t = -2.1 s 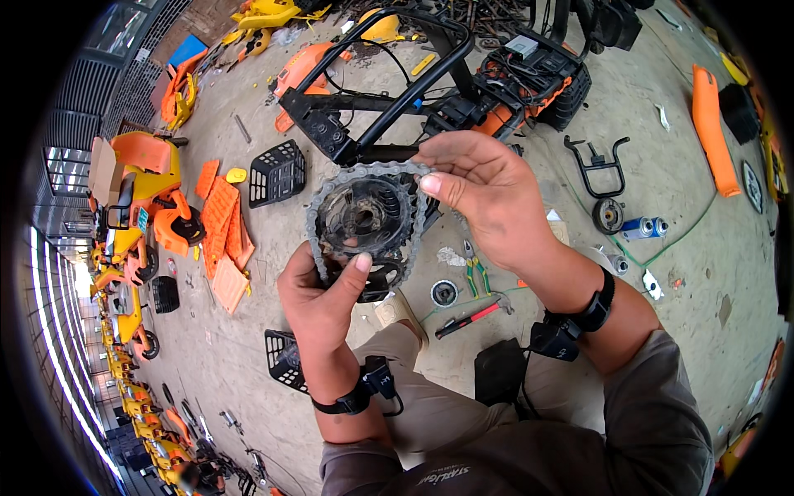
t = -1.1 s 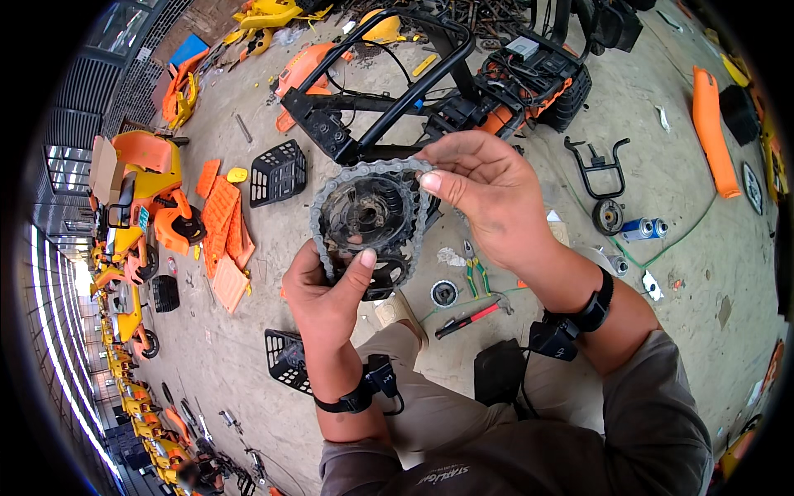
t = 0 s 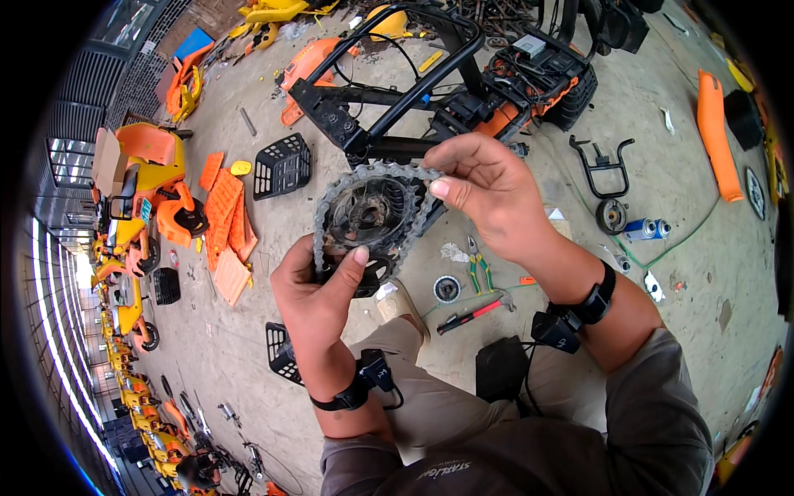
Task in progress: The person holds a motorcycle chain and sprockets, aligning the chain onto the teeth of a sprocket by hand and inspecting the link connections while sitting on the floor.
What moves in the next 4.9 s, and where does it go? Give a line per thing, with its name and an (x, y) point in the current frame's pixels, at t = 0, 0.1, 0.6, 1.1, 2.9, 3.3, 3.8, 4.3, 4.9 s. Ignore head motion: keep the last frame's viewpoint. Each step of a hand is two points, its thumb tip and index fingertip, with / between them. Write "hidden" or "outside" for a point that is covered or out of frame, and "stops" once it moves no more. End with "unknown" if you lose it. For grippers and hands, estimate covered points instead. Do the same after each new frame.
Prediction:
grey chain with black sprockets: (370, 223) (368, 224) (367, 223) (370, 220) (371, 218) (371, 217) (372, 229) (379, 241) (383, 238)
left hand: (362, 250)/(347, 238) (361, 250)/(346, 239) (363, 250)/(349, 235) (367, 248)/(353, 235) (369, 245)/(356, 231) (370, 244)/(356, 230) (358, 253)/(345, 248) (365, 271)/(351, 268) (370, 268)/(355, 262)
right hand: (437, 189)/(430, 159) (436, 188)/(428, 157) (435, 187)/(433, 146) (432, 183)/(439, 151) (430, 182)/(437, 155) (431, 181)/(437, 155) (435, 203)/(417, 158) (456, 237)/(407, 186) (448, 234)/(438, 217)

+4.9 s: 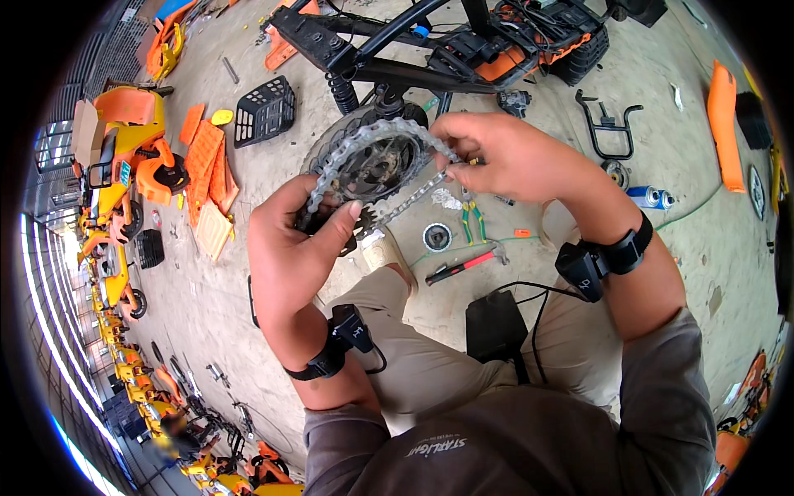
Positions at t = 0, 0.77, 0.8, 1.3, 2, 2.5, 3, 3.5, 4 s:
grey chain with black sprockets: (372, 174) (363, 165) (362, 165) (358, 156) (357, 152) stops
left hand: (356, 209)/(339, 202) (346, 198)/(328, 192) (346, 198)/(327, 191) (348, 191)/(329, 179) (347, 185)/(327, 178) (349, 185)/(331, 176) (349, 186)/(331, 177) (351, 185)/(336, 165) (357, 184)/(343, 167)
right hand: (450, 172)/(439, 152) (441, 165)/(423, 127) (441, 162)/(422, 123) (432, 143)/(421, 89) (432, 134)/(423, 83) (432, 130)/(425, 85) (432, 125)/(430, 81) stops

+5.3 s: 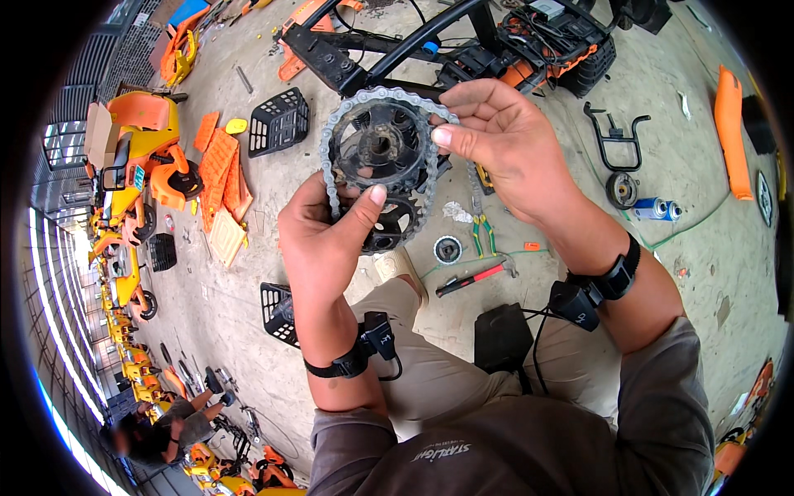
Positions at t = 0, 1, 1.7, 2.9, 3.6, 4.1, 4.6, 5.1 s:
grey chain with black sprockets: (380, 162) (375, 159) (373, 164) (364, 165) stops
left hand: (380, 190)/(367, 174) (373, 184)/(360, 170) (373, 191)/(362, 176) (365, 196)/(351, 177) stops
right hand: (440, 136)/(441, 103) (431, 132)/(435, 103) (431, 135)/(430, 103) (429, 144)/(417, 109) (426, 143)/(416, 115) (426, 141)/(412, 118) stops

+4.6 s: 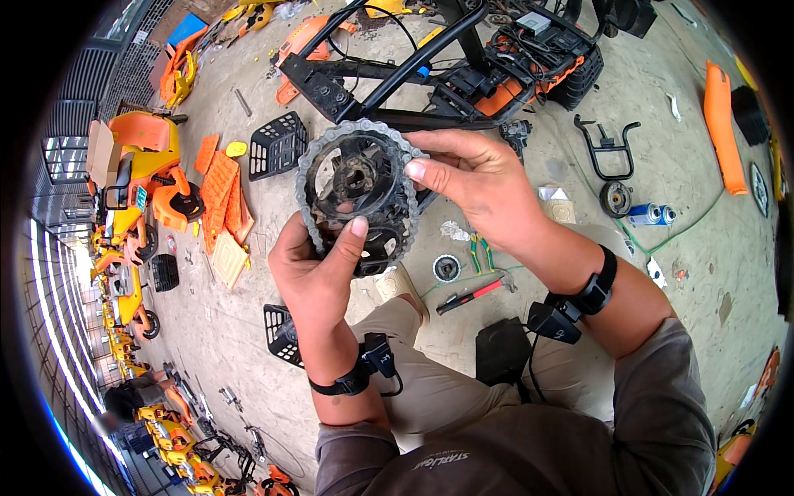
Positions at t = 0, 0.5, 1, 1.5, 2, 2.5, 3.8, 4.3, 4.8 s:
grey chain with black sprockets: (357, 191) (357, 194) (353, 202) (349, 204) (346, 203) (346, 201) (351, 201) (358, 206) (361, 207)
right hand: (416, 167)/(402, 143) (415, 172)/(400, 147) (416, 181)/(402, 149) (416, 187)/(402, 156) (413, 187)/(398, 155) (417, 183)/(399, 154) (419, 179)/(402, 149) (428, 165)/(417, 124) (426, 168)/(419, 129)

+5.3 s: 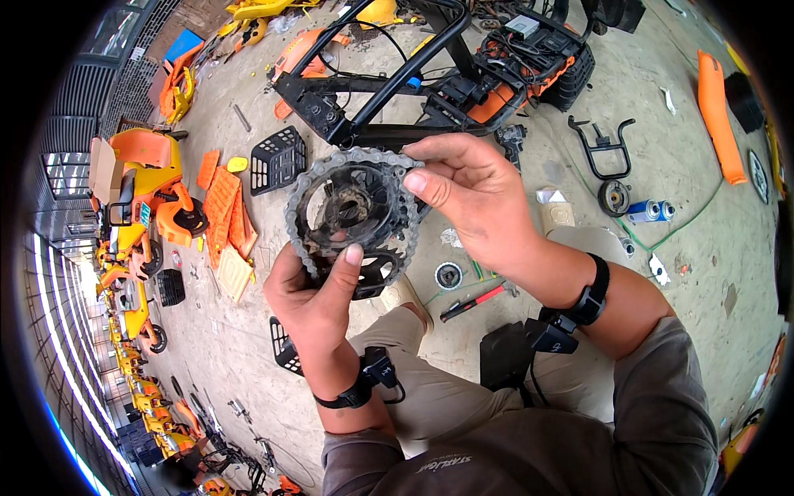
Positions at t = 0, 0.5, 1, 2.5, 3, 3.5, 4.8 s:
grey chain with black sprockets: (352, 217) (354, 211) (355, 205) (354, 201) (355, 201) (354, 200) (301, 207)
left hand: (354, 248)/(335, 232) (358, 241)/(341, 225) (356, 232)/(338, 215) (354, 226)/(334, 215) (354, 226)/(335, 214) (356, 226)/(334, 210) (322, 223)/(305, 211)
right hand: (413, 182)/(408, 152) (417, 176)/(409, 147) (414, 170)/(404, 143) (409, 177)/(401, 141) (411, 176)/(403, 142) (411, 176)/(404, 141) (331, 177)/(312, 134)

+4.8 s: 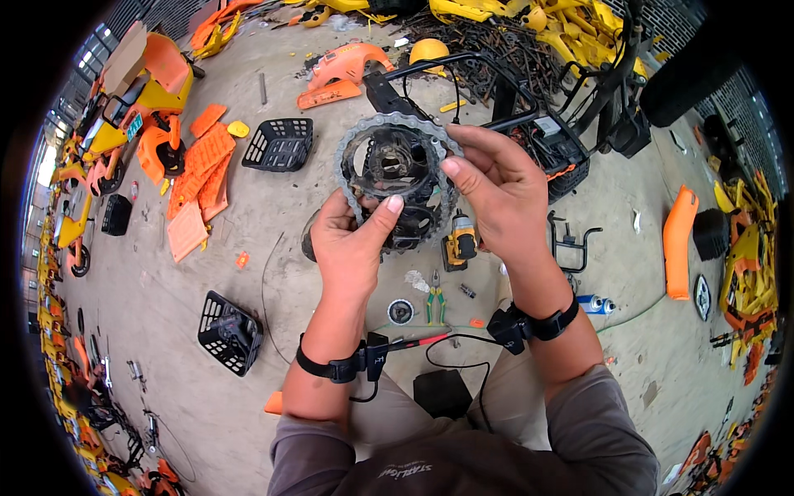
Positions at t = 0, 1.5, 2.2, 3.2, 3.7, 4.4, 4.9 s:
right hand: (449, 167)/(450, 132) (447, 161)/(448, 129) (447, 152)/(440, 133) (443, 156)/(439, 141) (441, 155)/(433, 140) (446, 151)/(436, 136) (448, 153)/(436, 133)

